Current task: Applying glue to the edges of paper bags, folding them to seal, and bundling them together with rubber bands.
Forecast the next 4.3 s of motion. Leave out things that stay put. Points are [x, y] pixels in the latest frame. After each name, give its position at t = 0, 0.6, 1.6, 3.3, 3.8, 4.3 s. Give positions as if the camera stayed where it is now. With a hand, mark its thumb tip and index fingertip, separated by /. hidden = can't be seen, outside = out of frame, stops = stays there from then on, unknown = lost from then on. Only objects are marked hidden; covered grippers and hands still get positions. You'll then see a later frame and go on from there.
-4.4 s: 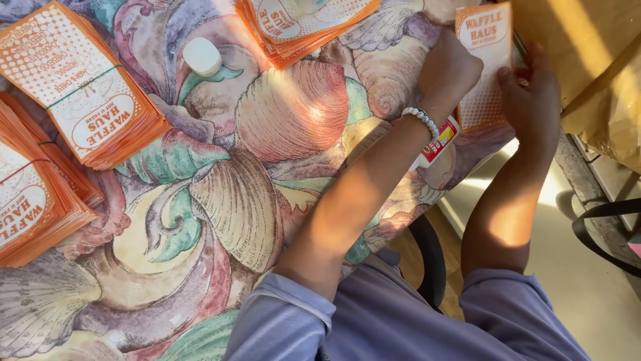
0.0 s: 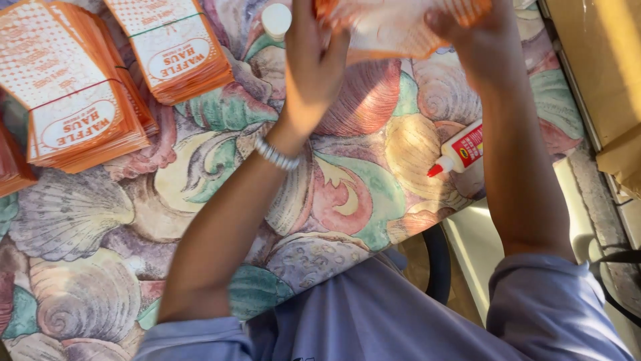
loose stack of orange and white paper bags: [401, 22] [260, 129] [250, 140] [250, 143] [251, 145] [243, 149]
left hand: [339, 27]/outside [228, 163]/[169, 112] [239, 179]/[184, 129] [235, 175]/[181, 126] [231, 169]/[191, 144] [232, 167]/[194, 142]

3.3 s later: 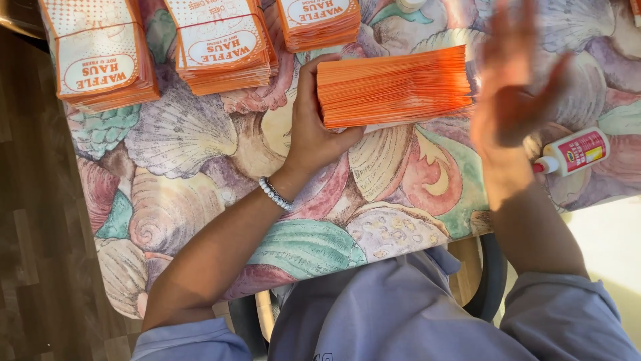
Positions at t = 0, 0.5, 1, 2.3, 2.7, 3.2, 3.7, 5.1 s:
loose stack of orange and white paper bags: [395, 90] [390, 95] [379, 99] [404, 66] [399, 78] [399, 100] [402, 106] [404, 110]
left hand: [365, 122]/[336, 60] [359, 117]/[335, 82] [359, 116]/[339, 81] [365, 84]/[357, 92] [373, 102]/[362, 80] [380, 109]/[371, 96] [395, 129]/[365, 63] [399, 119]/[399, 96]
right hand: [564, 64]/[519, 1] [489, 97]/[484, 25] [413, 97]/[424, 66] [410, 87]/[439, 95] [399, 112]/[412, 82] [406, 111]/[407, 89] [417, 95]/[417, 90] [424, 116]/[451, 83]

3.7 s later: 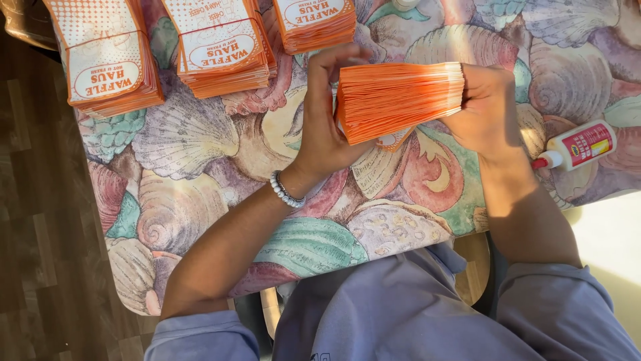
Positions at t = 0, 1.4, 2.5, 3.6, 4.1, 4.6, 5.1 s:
left hand: [391, 123]/[359, 58] [394, 112]/[392, 89] [395, 99]/[387, 72] [377, 94]/[379, 66] [359, 116]/[358, 99] [383, 118]/[378, 107] [375, 114]/[359, 120]
right hand: [415, 89]/[414, 84] [421, 110]/[447, 76] [397, 94]/[408, 71] [408, 85]/[433, 61] [417, 78]/[440, 72] [415, 85]/[447, 52] [393, 109]/[400, 69]

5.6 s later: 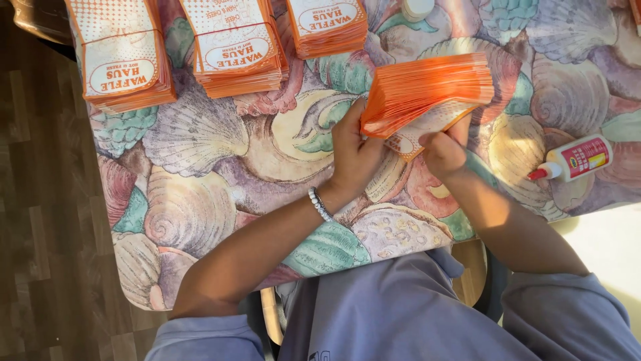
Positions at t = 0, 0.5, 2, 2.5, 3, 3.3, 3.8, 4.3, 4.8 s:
loose stack of orange and white paper bags: [426, 100] [415, 70] [439, 37] [477, 30] [507, 25] [491, 41] [506, 17] stops
paper bag bundle with green rubber band: [327, 20] [327, 20] [327, 20] [327, 20] [334, 19] [346, 2] [385, 58] [402, 48] [398, 36]
left hand: [387, 115]/[382, 121] [371, 118]/[374, 107] [423, 49]/[416, 43] outside outside outside [386, 59]/[367, 23] [407, 52]/outside outside
right hand: [420, 133]/[439, 90] [413, 108]/[414, 107] [456, 55]/[440, 44] [486, 51]/[485, 28] [511, 47]/[511, 21] [498, 58]/[493, 46] [423, 68]/outside [427, 58]/outside outside

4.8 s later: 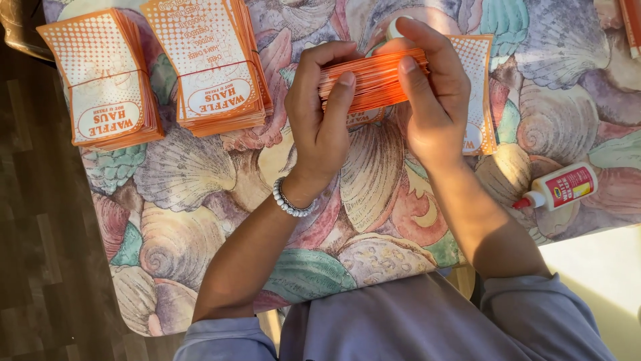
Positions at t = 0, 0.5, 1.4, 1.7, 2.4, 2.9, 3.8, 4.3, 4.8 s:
loose stack of orange and white paper bags: [473, 92] [473, 92] [473, 92] [473, 92] [450, 97] [454, 104] [490, 84] [490, 97] [378, 111]
paper bag bundle with green rubber band: [373, 85] [364, 78] [368, 102] [376, 127] [305, 136] stops
left hand: [345, 73]/[353, 46] [334, 58]/[345, 50] [359, 85]/[355, 62] [358, 90]/[355, 67] [423, 105]/[416, 84] [432, 98]/[418, 75] [457, 107]/[454, 77] [459, 98]/[451, 92] [416, 135]/[351, 45]
right hand: [408, 60]/[405, 22] [378, 120]/[398, 8] [386, 80]/[399, 45] [405, 77]/[412, 32] [457, 78]/[505, 68] [457, 75]/[468, 85] [479, 114]/[512, 72] [476, 119]/[504, 88] [376, 161]/[399, 115]

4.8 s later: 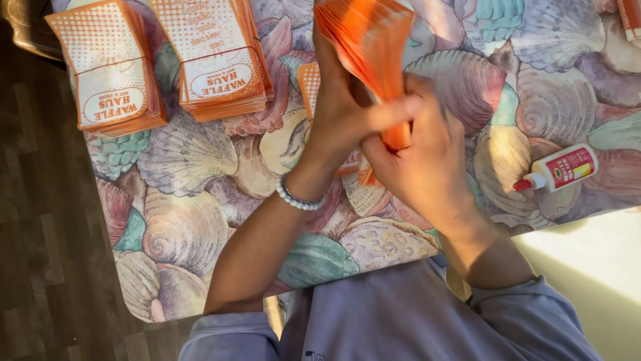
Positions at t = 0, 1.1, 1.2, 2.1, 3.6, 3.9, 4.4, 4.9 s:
loose stack of orange and white paper bags: [376, 70] [338, 196] [337, 204] [353, 106] [379, 193] [310, 211] [351, 152] [434, 116]
left hand: [414, 101]/[350, 18] [357, 193]/[356, 34] [362, 185]/[365, 39] [316, 107]/[309, 124] [301, 89]/[320, 79] [347, 126]/[347, 104] [344, 84]/[333, 63] [344, 89]/[350, 88]
right hand: [376, 135]/[397, 87] [387, 185]/[384, 176] [399, 188]/[378, 162] [415, 120]/[395, 94] [432, 125]/[420, 87] [408, 96]/[462, 42] [422, 175]/[420, 117] [463, 147]/[468, 131]

